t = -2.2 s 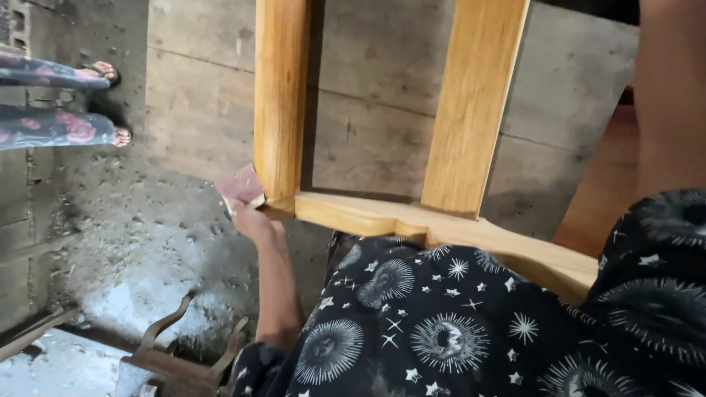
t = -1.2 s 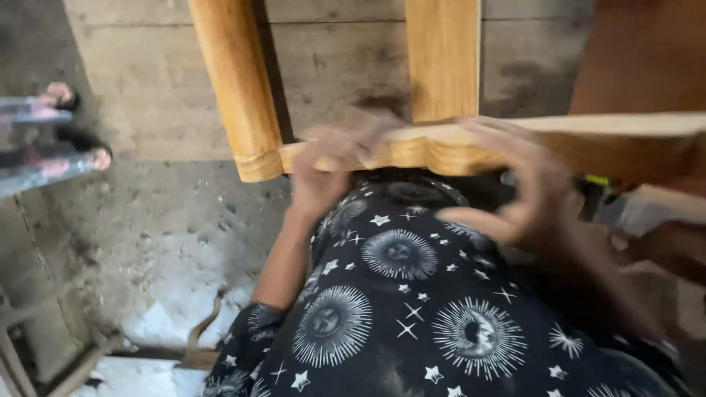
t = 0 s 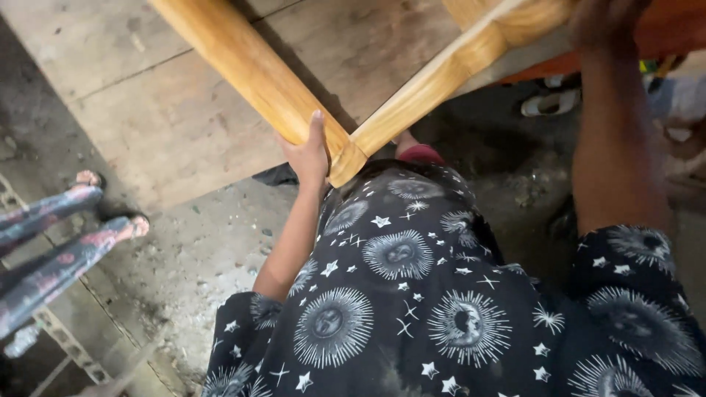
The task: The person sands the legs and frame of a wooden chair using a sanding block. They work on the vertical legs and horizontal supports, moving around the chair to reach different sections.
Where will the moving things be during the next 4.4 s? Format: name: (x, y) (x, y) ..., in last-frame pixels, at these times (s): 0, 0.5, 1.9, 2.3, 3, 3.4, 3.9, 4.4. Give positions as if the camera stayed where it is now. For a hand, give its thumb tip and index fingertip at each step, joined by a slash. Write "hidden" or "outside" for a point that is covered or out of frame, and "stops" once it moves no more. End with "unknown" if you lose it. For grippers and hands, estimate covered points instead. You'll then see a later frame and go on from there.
light wooden chair frame: (403, 108) (430, 100) (413, 114) (413, 111) (417, 114) (416, 115) (430, 106) (425, 103)
reddish sandpaper block: (534, 51) (518, 77) (453, 76) (454, 77) (441, 100) (461, 85) (490, 63) hidden
left hand: (326, 112)/(283, 119) (261, 103)/(237, 106) (283, 42)/(263, 16) (282, 42)/(262, 16) (286, 41)/(267, 16) stops
right hand: (624, 11)/outside (513, 101)/(534, 85) (462, 74)/(475, 79) (442, 101)/(436, 83) (434, 111)/(433, 96) (439, 89)/(460, 73) (487, 64)/(499, 53) unknown

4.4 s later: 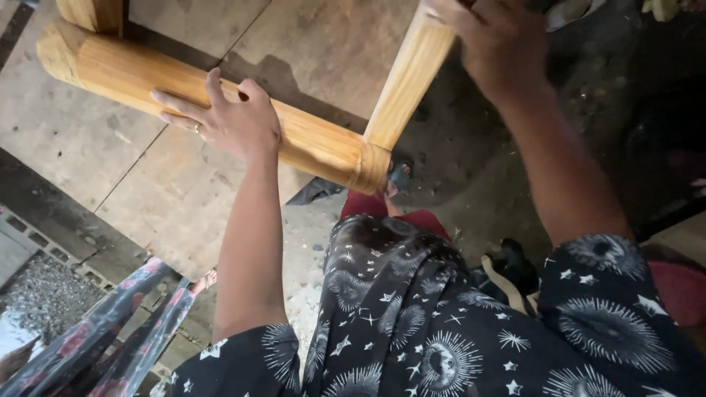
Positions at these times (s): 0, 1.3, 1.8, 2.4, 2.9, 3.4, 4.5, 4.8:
light wooden chair frame: (399, 94) (392, 110) (398, 104) (389, 114) (399, 107) (399, 110) (406, 98) (407, 99)
reddish sandpaper block: hidden (396, 86) (391, 87) (386, 88) (393, 97) (400, 106) (417, 95) (420, 109)

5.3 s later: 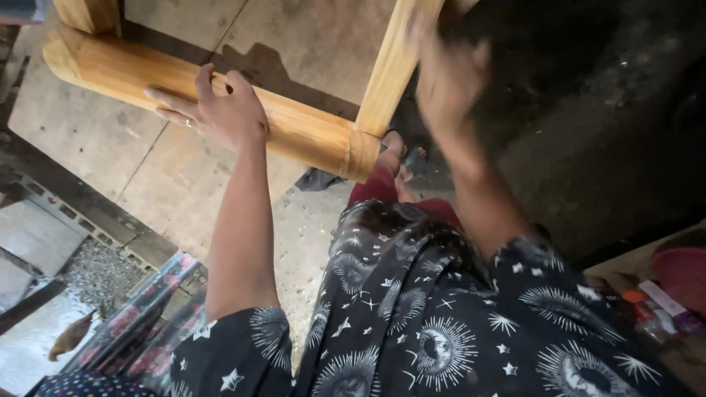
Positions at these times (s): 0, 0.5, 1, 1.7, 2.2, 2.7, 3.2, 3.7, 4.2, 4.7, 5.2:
light wooden chair frame: (386, 86) (393, 72) (392, 71) (385, 88) (400, 43) (392, 65) (403, 46) (386, 87) (387, 86) (375, 100) (380, 90)
reddish sandpaper block: (421, 31) outside outside (398, 32) (381, 95) outside (387, 110) (374, 35) (402, 8) (395, 75) (392, 80)
right hand: (434, 58)/(415, 38) (415, 8)/outside outside (388, 54)/(376, 40) (386, 120)/(366, 117) (397, 40)/(383, 29) (380, 121)/(371, 103) (400, 64)/(378, 43) (414, 35)/outside (377, 126)/(396, 61) (392, 98)/(406, 98)

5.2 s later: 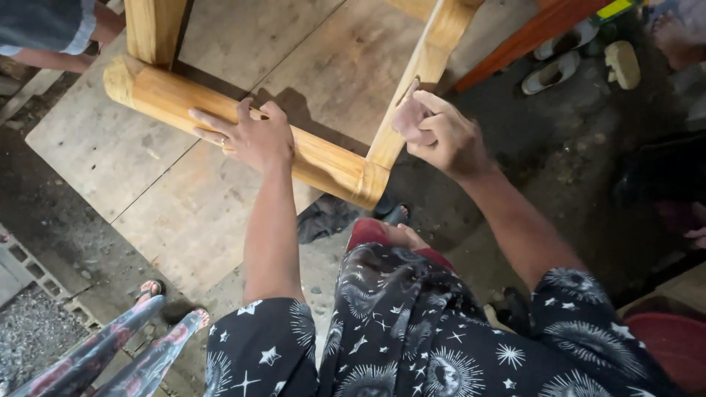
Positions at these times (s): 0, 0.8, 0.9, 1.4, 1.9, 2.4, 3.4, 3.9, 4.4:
light wooden chair frame: (390, 135) (401, 120) (400, 122) (399, 121) (393, 128) (408, 104) stops
reddish sandpaper block: (411, 116) (439, 57) (427, 66) (392, 155) (423, 68) (385, 166) (378, 160) (385, 165) (382, 171)
right hand: (409, 131)/(422, 129) (450, 63)/(438, 54) (443, 70)/(439, 70) (407, 87)/(400, 74) (457, 82)/(432, 58) (372, 183)/(362, 159) (387, 162)/(368, 171) (383, 179)/(377, 186) (375, 183)/(361, 169)

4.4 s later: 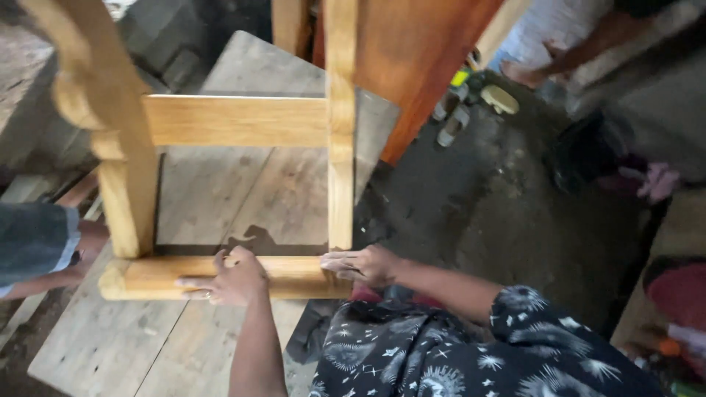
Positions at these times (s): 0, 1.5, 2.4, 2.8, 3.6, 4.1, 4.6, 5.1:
light wooden chair frame: (341, 204) (337, 195) (340, 203) (337, 201) (336, 203) (337, 199) (337, 221) (335, 205)
reddish sandpaper block: (340, 262) (328, 250) (328, 242) (331, 239) (332, 239) (331, 232) (323, 197) (324, 163)
left hand: (234, 254)/(226, 252) (231, 257)/(235, 254) (267, 251)/(267, 255) (269, 248)/(267, 252) (285, 246)/(281, 251) (359, 274)/(324, 254) (355, 268)/(325, 256) (352, 270)/(325, 253)
right hand: (338, 274)/(323, 268) (333, 250)/(319, 245) (339, 221)/(332, 217) (333, 245)/(329, 246) (338, 242)/(329, 236) (341, 229)/(326, 229) (337, 201)/(325, 192) (328, 177)/(318, 166)

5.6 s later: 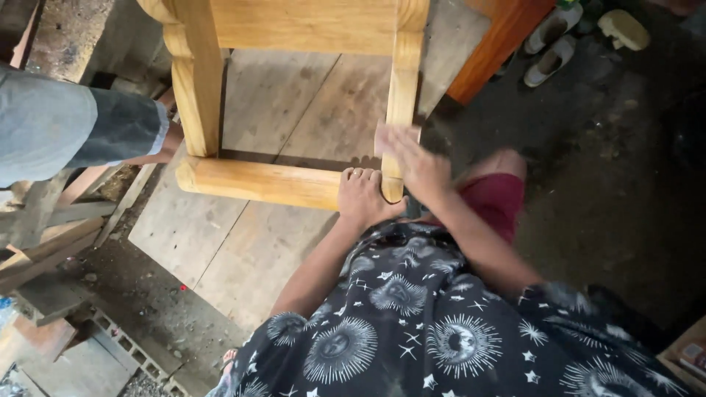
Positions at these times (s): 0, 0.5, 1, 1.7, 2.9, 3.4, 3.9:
light wooden chair frame: (400, 110) (402, 98) (399, 123) (397, 131) stops
reddish sandpaper block: (395, 139) (403, 124) (419, 118) (425, 92) (402, 126) (404, 76) (393, 142)
right hand: (405, 142)/(394, 121) (395, 132)/(404, 114) (416, 101)/(416, 93) (427, 75)/(411, 100) (400, 132)/(407, 137) (403, 92)/(403, 86) (399, 141)/(389, 141)

